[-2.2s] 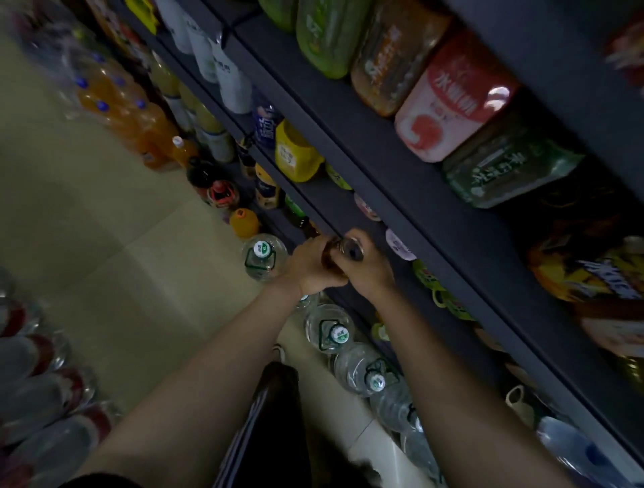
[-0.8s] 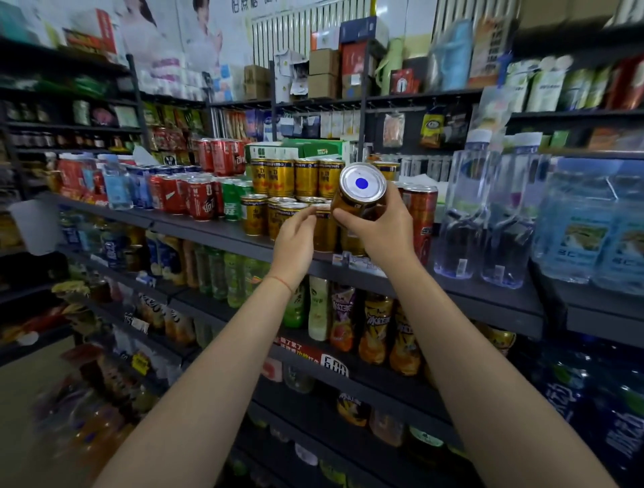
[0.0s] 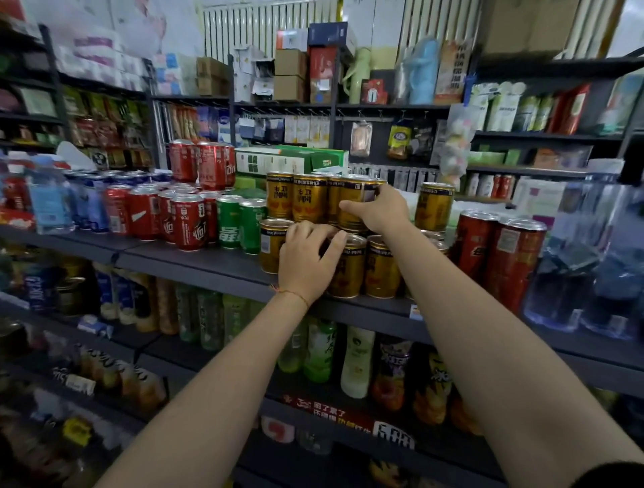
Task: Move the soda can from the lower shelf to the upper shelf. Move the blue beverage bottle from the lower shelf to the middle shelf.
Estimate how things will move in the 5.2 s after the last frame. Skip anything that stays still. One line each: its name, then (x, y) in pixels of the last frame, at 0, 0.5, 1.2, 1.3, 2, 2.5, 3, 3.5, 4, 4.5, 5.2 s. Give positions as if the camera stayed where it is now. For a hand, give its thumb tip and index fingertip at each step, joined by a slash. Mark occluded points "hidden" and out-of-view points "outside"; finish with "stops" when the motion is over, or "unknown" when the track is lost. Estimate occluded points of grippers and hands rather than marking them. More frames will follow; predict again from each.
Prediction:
dark blue beverage bottle: hidden hidden (39, 276) (39, 276) (39, 276) (39, 276) (35, 269) outside outside outside outside
left hand: (340, 230)/(337, 235) (338, 233)/(334, 237) (245, 404)/(251, 419) (226, 434)/(233, 449) outside outside outside/(4, 274) outside outside (92, 461)/outside outside
right hand: (339, 199)/(366, 202) (342, 203)/(371, 201) (269, 387)/(266, 405) (256, 429)/(255, 449) outside (11, 290)/(38, 281) (13, 271)/(52, 263) outside outside (57, 487)/(96, 487) outside

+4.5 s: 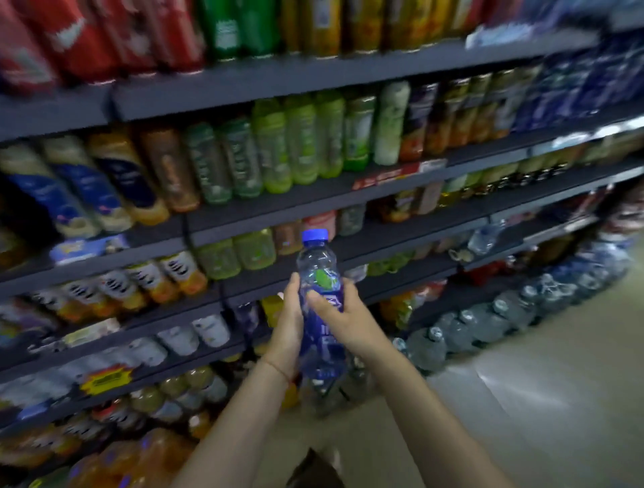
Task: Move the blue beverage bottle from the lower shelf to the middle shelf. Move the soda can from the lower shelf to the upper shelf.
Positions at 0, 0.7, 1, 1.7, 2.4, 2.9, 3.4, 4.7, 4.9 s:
dark blue beverage bottle: (321, 307) (601, 116) (643, 88) (614, 75) (603, 74) (615, 73) hidden hidden hidden
left hand: (303, 274)/(337, 282) (561, 117)/(571, 119) (610, 95)/(615, 91) (572, 94)/(572, 69) (573, 90)/(581, 64) (565, 124)/(561, 125) (416, 300)/(425, 297) outside outside
right hand: (306, 295)/(319, 284) (579, 114)/(590, 110) (618, 96)/(624, 88) (592, 87)/(598, 75) (573, 110)/(581, 104) (561, 135)/(560, 137) (439, 281)/(443, 284) outside outside

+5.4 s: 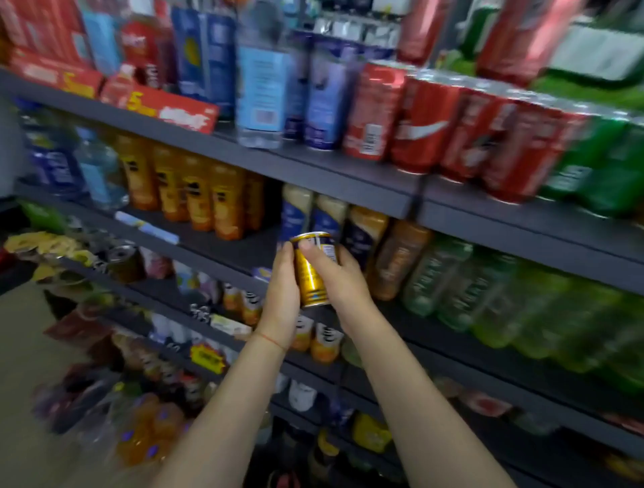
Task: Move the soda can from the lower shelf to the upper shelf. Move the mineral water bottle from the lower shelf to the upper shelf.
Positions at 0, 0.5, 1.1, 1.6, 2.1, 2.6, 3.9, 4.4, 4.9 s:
gold soda can: (315, 269) outside outside outside outside outside hidden hidden hidden
water bottle with light blue label: (101, 169) (101, 169) (101, 169) (101, 169) (101, 169) (101, 169) (101, 169) (99, 165) (31, 174)
left hand: (291, 239)/(310, 246) outside outside outside outside outside outside (29, 174)/(56, 194) (35, 169)/(72, 186)
right hand: (297, 247)/(305, 246) outside outside outside outside outside (94, 210)/(98, 251) (81, 179)/(123, 174) (30, 178)/(42, 174)

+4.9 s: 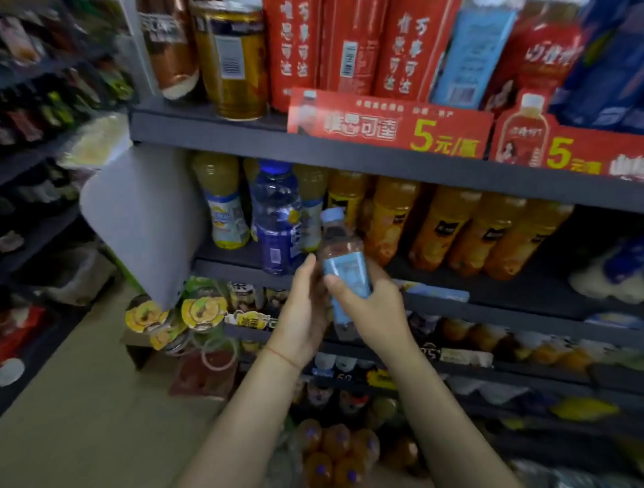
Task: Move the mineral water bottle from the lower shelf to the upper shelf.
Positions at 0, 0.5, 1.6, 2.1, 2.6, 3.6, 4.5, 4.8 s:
water bottle with light blue label: (344, 272) (631, 422) outside outside outside outside stops
left hand: (314, 258)/(342, 263) (591, 355)/(616, 381) outside outside outside outside outside outside
right hand: (329, 274)/(336, 264) (643, 402)/(600, 392) outside outside outside outside outside outside

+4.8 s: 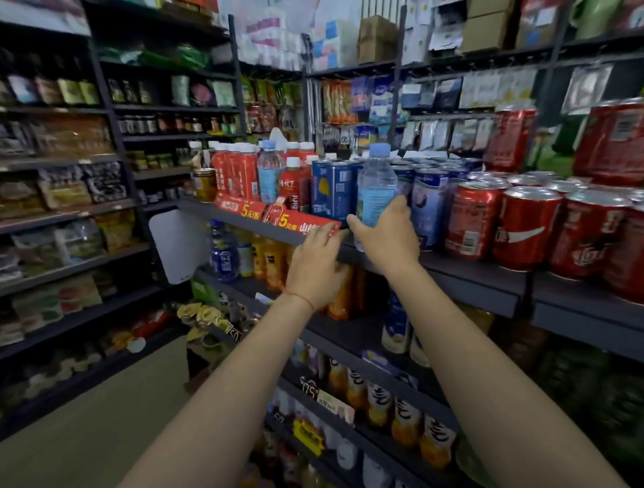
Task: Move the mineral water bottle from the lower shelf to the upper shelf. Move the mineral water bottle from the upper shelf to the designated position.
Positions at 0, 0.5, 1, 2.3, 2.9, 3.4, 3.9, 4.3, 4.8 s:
water bottle with light blue label: (375, 196) (381, 207) outside hidden hidden hidden hidden hidden hidden
left hand: (343, 264)/(343, 229) (340, 271)/(350, 243) outside unknown
right hand: (350, 214)/(391, 201) (358, 215)/(379, 203) outside/(640, 382) unknown

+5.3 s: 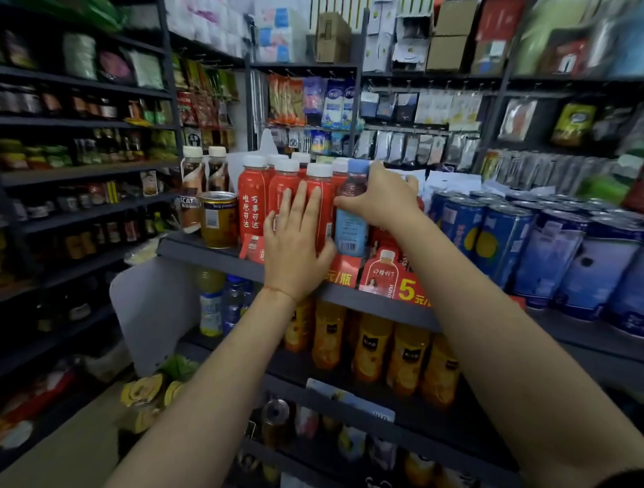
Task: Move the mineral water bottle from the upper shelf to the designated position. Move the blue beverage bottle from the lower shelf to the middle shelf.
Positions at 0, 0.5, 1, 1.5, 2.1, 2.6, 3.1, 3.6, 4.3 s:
water bottle with light blue label: (352, 209) (385, 195) outside outside hidden hidden hidden hidden hidden
left hand: (329, 238)/(312, 189) (330, 208)/(347, 205) outside outside unknown
right hand: (334, 194)/(368, 177) (384, 160)/(390, 152) outside outside unknown

